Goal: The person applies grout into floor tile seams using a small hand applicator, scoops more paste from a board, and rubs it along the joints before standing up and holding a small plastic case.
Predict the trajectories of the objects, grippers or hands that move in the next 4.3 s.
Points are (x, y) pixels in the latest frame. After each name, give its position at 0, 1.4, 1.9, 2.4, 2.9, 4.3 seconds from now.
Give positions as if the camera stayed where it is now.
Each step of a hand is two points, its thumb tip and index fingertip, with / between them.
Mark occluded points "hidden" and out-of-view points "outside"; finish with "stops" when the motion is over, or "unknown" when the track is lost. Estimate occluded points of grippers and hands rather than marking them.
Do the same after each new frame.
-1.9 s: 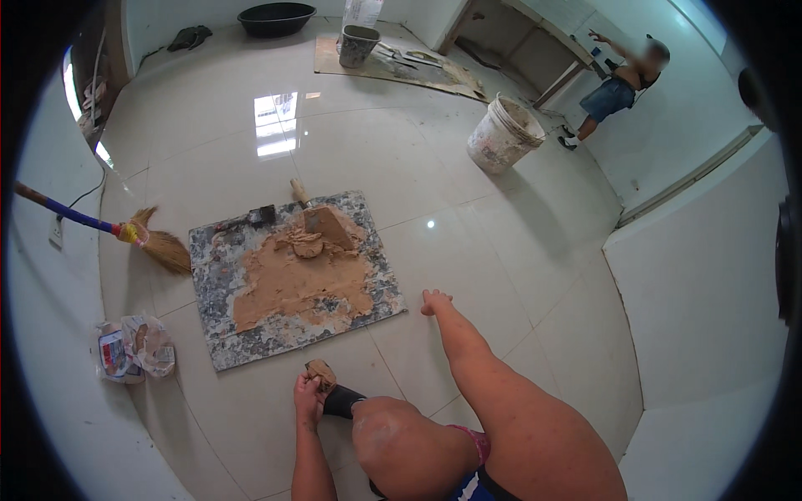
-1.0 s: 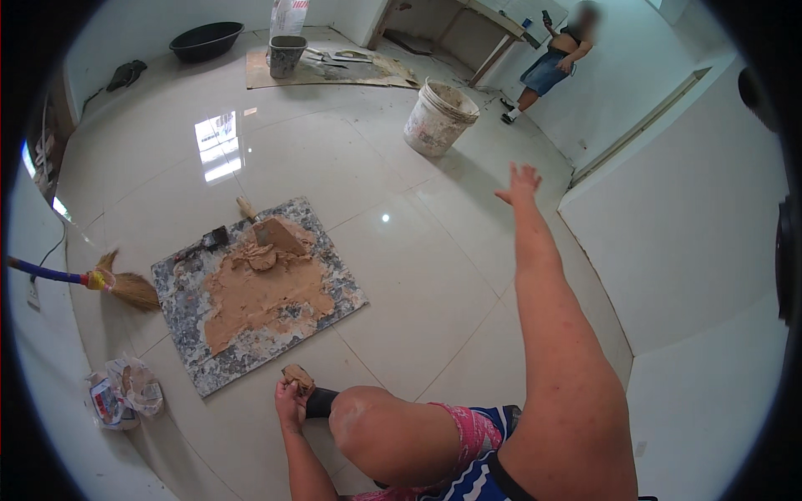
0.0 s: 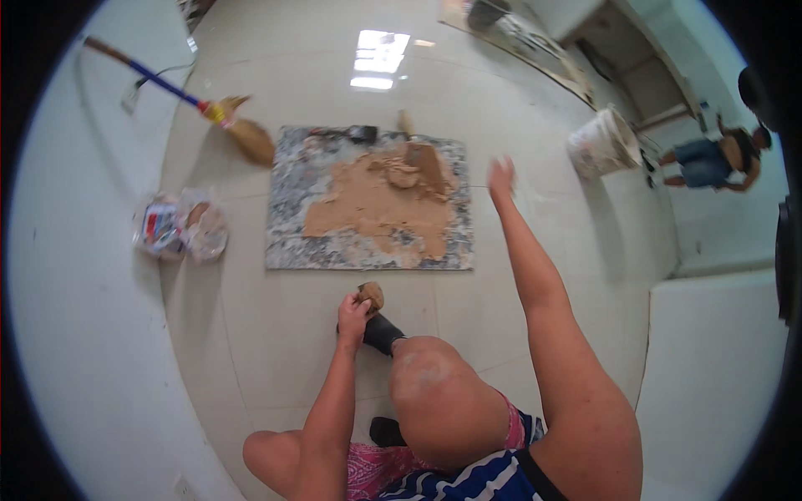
small grout-covered hand applicator: (370, 296) (326, 175) (347, 174) (253, 270) (246, 454) (280, 489)
left hand: (353, 304)/(351, 298) (335, 183)/(337, 180) (345, 184)/(347, 177) (249, 269)/(245, 258) (247, 454)/(246, 454) (282, 481)/(276, 482)
right hand: (477, 169)/(486, 161) (483, 311)/(496, 307) (479, 313)/(492, 307) (391, 300)/(395, 301) (233, 343)/(227, 347) (242, 338)/(234, 343)

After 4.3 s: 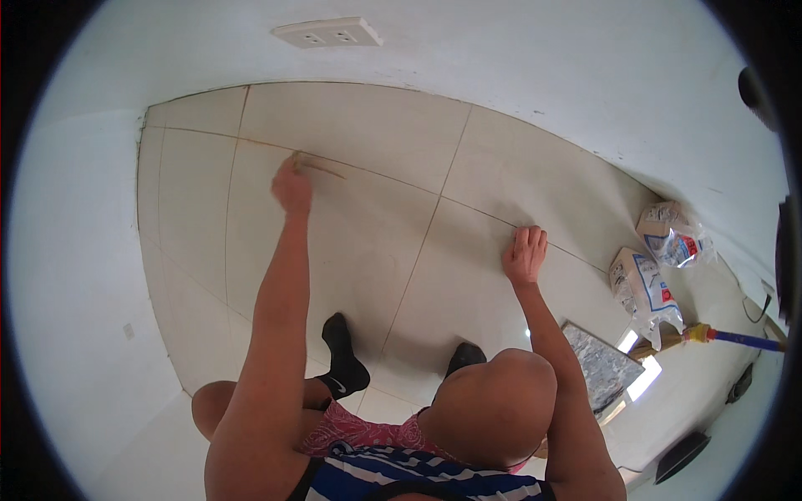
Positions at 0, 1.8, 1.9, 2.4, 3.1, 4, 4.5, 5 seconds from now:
small grout-covered hand applicator: (298, 160) (365, 165) (392, 184) (380, 165) (373, 172) (449, 184) (435, 214) (439, 214)
left hand: (309, 172)/(311, 159) (366, 183)/(372, 171) (378, 192)/(385, 180) (369, 185)/(378, 173) (371, 190)/(373, 176) (437, 187)/(450, 175) (418, 212)/(434, 196) (436, 217)/(442, 201)
right hand: (515, 244)/(516, 234) (512, 246)/(514, 234) (509, 243)/(511, 231) (511, 244)/(512, 232) (511, 241)/(512, 230) (508, 243)/(510, 232) (508, 244)/(510, 231) (501, 271)/(501, 258)

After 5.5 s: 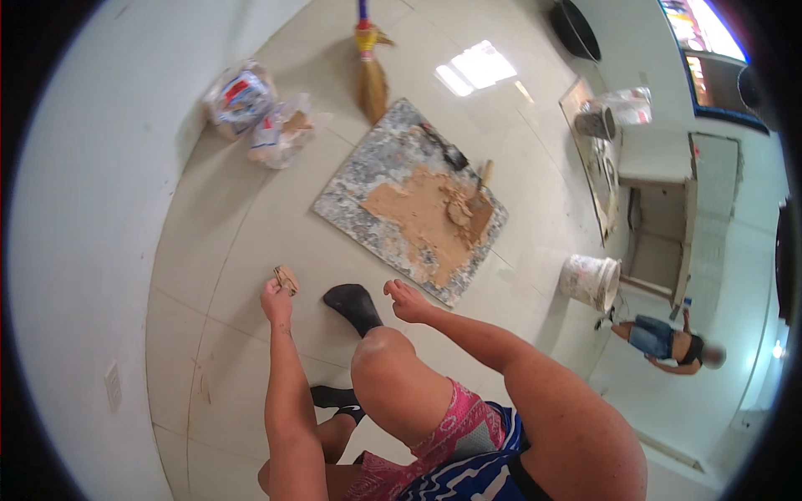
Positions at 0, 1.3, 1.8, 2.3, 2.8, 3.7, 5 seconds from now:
left hand: (289, 282)/(283, 275) (318, 418)/(315, 405) (227, 491)/(234, 476) (337, 470)/(329, 454) (498, 454)/(492, 442) outside (682, 474)/(686, 458)
right hand: (399, 304)/(389, 294) (497, 482)/(468, 475) outside outside (534, 470)/(509, 475) (571, 381)/(559, 383) (691, 485)/(718, 405)

